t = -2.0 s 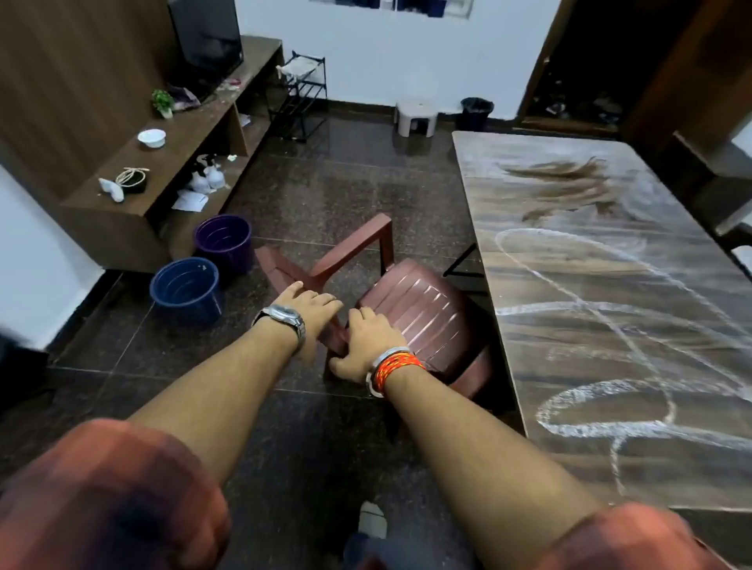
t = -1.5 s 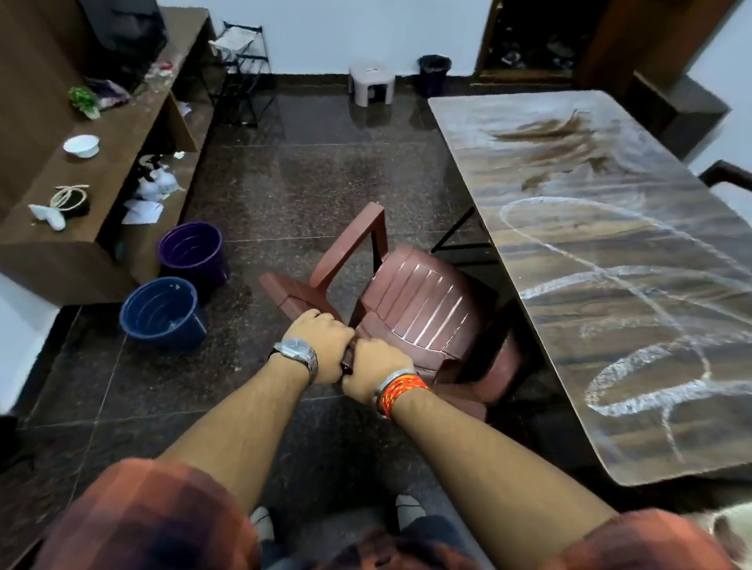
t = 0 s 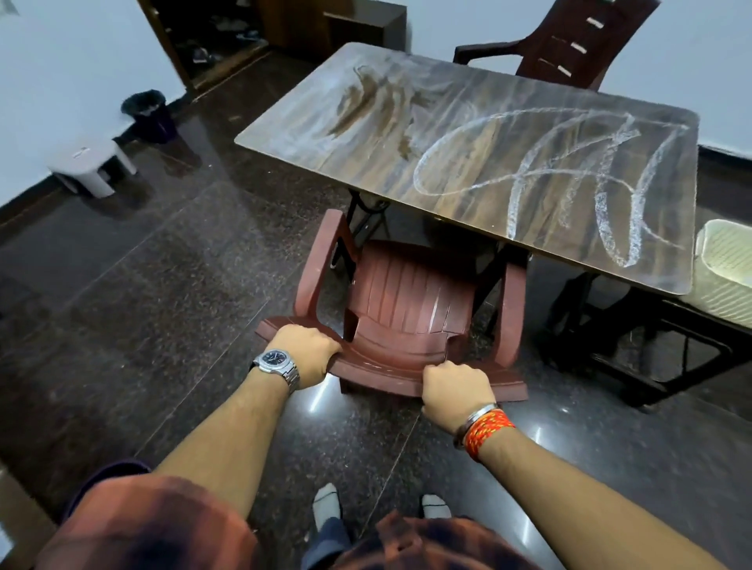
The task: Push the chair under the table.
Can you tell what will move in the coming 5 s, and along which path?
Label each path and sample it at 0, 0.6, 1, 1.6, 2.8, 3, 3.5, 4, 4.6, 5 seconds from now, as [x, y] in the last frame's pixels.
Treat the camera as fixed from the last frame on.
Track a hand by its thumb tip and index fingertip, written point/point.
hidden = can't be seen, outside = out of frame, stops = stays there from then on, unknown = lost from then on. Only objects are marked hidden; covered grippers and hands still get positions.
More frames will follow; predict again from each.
maroon plastic armchair: [405, 317] [375, 272] [374, 263] [373, 262] [339, 268] stops
left hand: [324, 359]/[339, 352] [307, 294]/[318, 291] [306, 273]/[316, 271] [305, 274]/[312, 273] [267, 174]/[267, 152] [225, 169]/[222, 153] [176, 127]/[177, 123] [224, 45]/[225, 36] [311, 2]/outside outside
right hand: [428, 392]/[432, 378] [390, 326]/[400, 316] [387, 304]/[397, 297] [386, 301]/[397, 293] [295, 187]/[314, 161] [252, 179]/[264, 153] [210, 136]/[221, 121] [246, 49]/[260, 40] [323, 11]/[339, 7] outside

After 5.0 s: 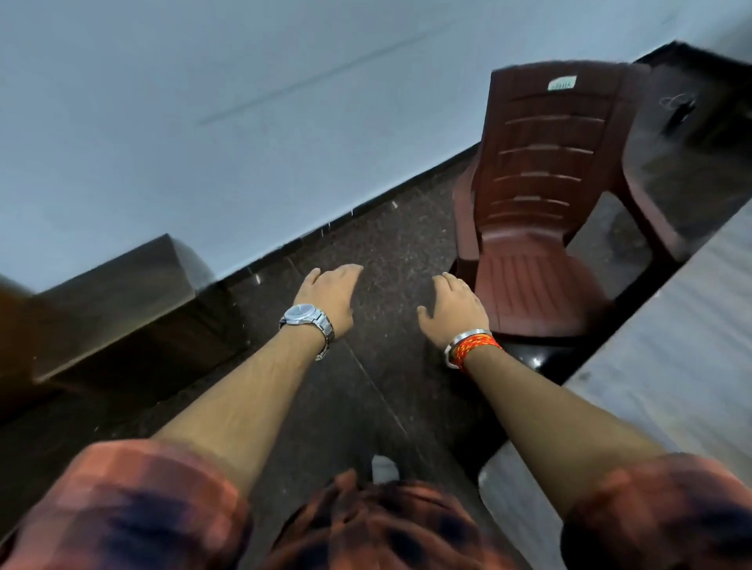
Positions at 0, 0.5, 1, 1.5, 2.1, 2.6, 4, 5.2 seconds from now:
maroon plastic armchair: [543, 223] [543, 223] [543, 223] [543, 223] [538, 226] [548, 259] [578, 294] [576, 294]
left hand: [346, 302]/[359, 257] [404, 145]/[432, 116] [472, 72]/[512, 58] [536, 65]/[565, 74] [534, 83]/[547, 96] [518, 114]/[529, 121] [568, 148]/[573, 156] [596, 108]/[630, 112]
right hand: [422, 308]/[438, 279] [448, 167]/[473, 161] [495, 89]/[516, 101] [513, 61]/[533, 85] [508, 84]/[520, 86] [477, 137]/[491, 144] [529, 167]/[537, 174] [614, 72]/[617, 109]

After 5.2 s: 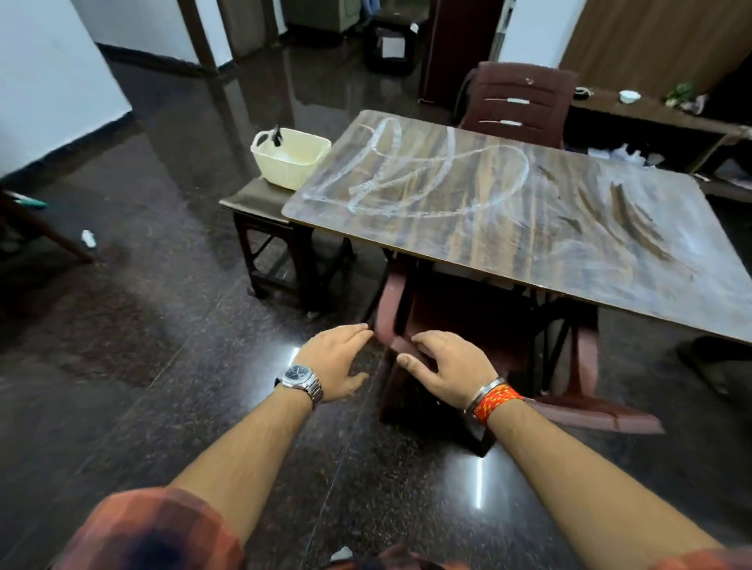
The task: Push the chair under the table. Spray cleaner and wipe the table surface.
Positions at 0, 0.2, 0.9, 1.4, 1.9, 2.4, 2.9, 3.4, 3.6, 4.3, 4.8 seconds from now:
white spray bottle with black nozzle: [276, 143] [276, 143] [276, 143] [276, 143] [276, 143] [287, 153] [287, 121] [321, 128] [336, 136] [361, 145] [365, 148]
red checkered cloth: hidden hidden [315, 163] [315, 163] [315, 163] [317, 159] [313, 123] [361, 141] [383, 154] [405, 160] [411, 157]
left hand: [362, 381]/[363, 336] [315, 341]/[310, 302] [245, 215]/[232, 198] [257, 158]/[252, 145] [280, 147]/[272, 136] [287, 155]/[286, 145] [298, 116]/[295, 116] [349, 97]/[343, 121] [369, 109]/[355, 124] [393, 118]/[381, 127] [391, 112]/[386, 129]
right hand: [400, 356]/[413, 345] [345, 327]/[359, 312] [284, 205]/[293, 196] [280, 160]/[293, 157] [295, 148]/[304, 147] [302, 169]/[311, 174] [318, 123]/[322, 117] [366, 135]/[373, 135] [390, 149]/[398, 147] [412, 158]/[420, 154] [419, 155]/[427, 151]

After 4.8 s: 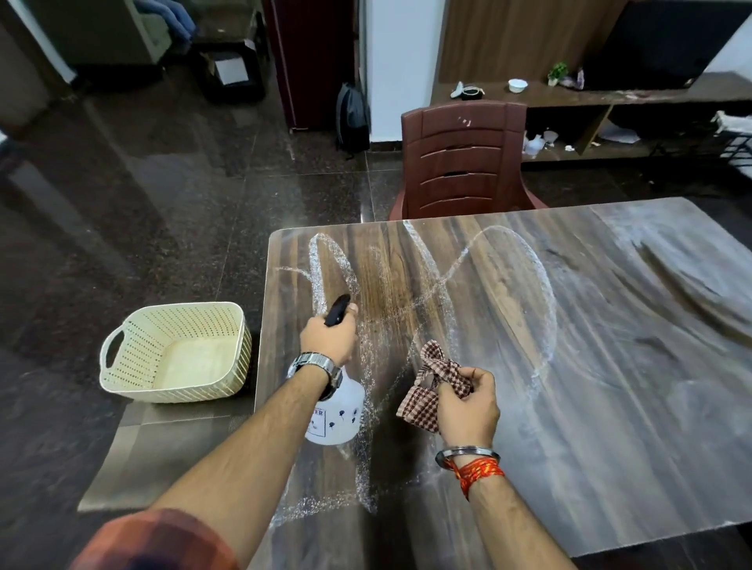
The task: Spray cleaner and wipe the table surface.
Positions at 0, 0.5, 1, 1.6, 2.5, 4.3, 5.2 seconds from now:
white spray bottle with black nozzle: [335, 390] [341, 399] [333, 405] [365, 402] [291, 419] [291, 336] [297, 363]
red checkered cloth: [431, 387] [452, 360] [460, 328] [469, 358] [411, 317] [343, 233] [437, 272]
left hand: [354, 302]/[354, 329] [349, 310]/[350, 342] [351, 314]/[345, 346] [397, 317]/[394, 344] [323, 335]/[320, 363] [299, 283]/[297, 306] [310, 294]/[312, 313]
right hand: [448, 382]/[460, 372] [467, 352]/[479, 342] [470, 337]/[470, 317] [481, 361]/[482, 344] [410, 329]/[417, 321] [327, 247]/[323, 228] [417, 290]/[420, 270]

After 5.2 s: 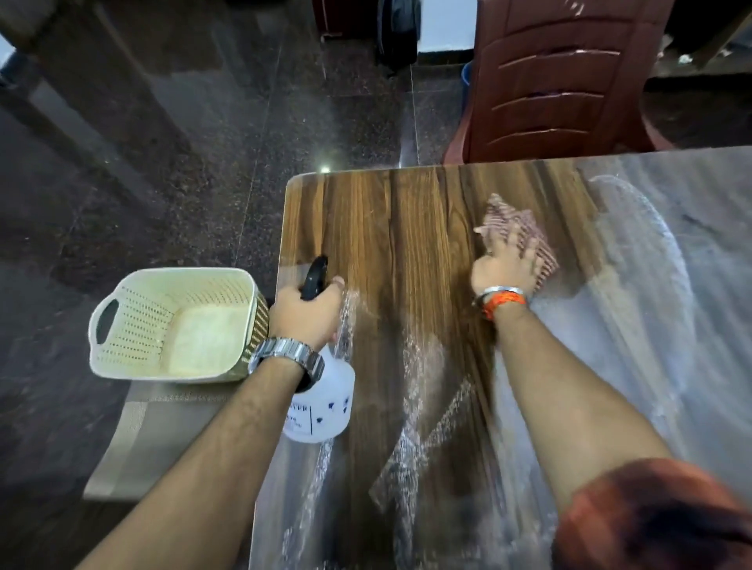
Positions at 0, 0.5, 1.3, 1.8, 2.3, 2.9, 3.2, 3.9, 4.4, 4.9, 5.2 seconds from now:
white spray bottle with black nozzle: [317, 376] [289, 435] [265, 547] outside outside outside outside [197, 476] [200, 549] outside outside
red checkered cloth: [515, 239] [378, 304] [383, 397] [346, 509] [680, 533] outside outside [314, 240] [308, 397] outside outside
left hand: [337, 275]/[339, 302] [310, 331]/[309, 355] [303, 414]/[299, 441] [321, 509]/[316, 525] outside outside outside [238, 360]/[242, 391] [226, 425]/[232, 450] outside outside
right hand: [484, 264]/[489, 234] [382, 341]/[357, 313] [391, 449]/[365, 406] outside/[294, 519] [636, 567]/[643, 500] outside/[514, 547] outside [308, 266]/[296, 244] [312, 447]/[287, 417] outside outside

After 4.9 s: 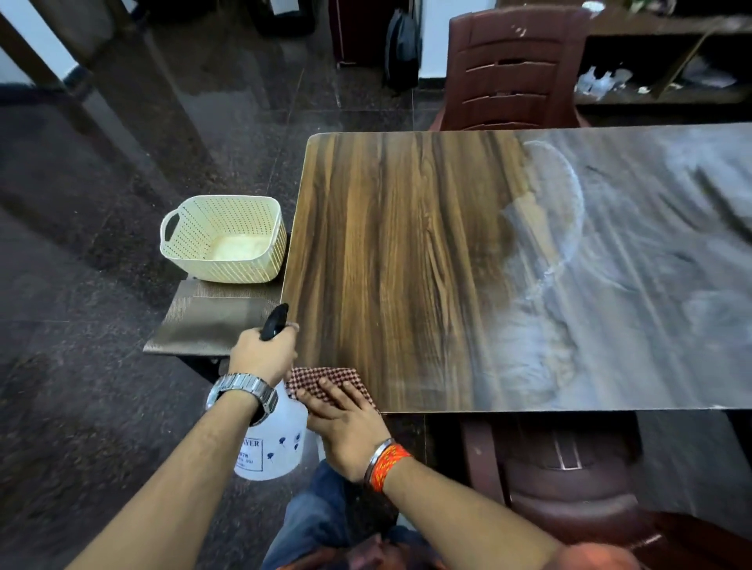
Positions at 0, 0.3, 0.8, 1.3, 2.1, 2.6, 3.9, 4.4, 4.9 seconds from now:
white spray bottle with black nozzle: [270, 417] [296, 432] [318, 407] [326, 342] [373, 301] [370, 335] outside outside outside
red checkered cloth: [329, 387] [386, 351] [484, 335] [431, 297] [447, 287] [631, 344] outside outside outside
left hand: [296, 326]/[297, 350] [326, 335]/[324, 354] [344, 317]/[342, 339] [361, 264]/[356, 282] [418, 237]/[411, 255] [417, 268]/[405, 289] [725, 483]/[687, 506] outside outside
right hand: [326, 442]/[299, 419] [388, 394]/[369, 356] [455, 353]/[462, 321] [426, 320]/[417, 297] [436, 301]/[431, 279] [605, 347]/[621, 330] outside outside outside

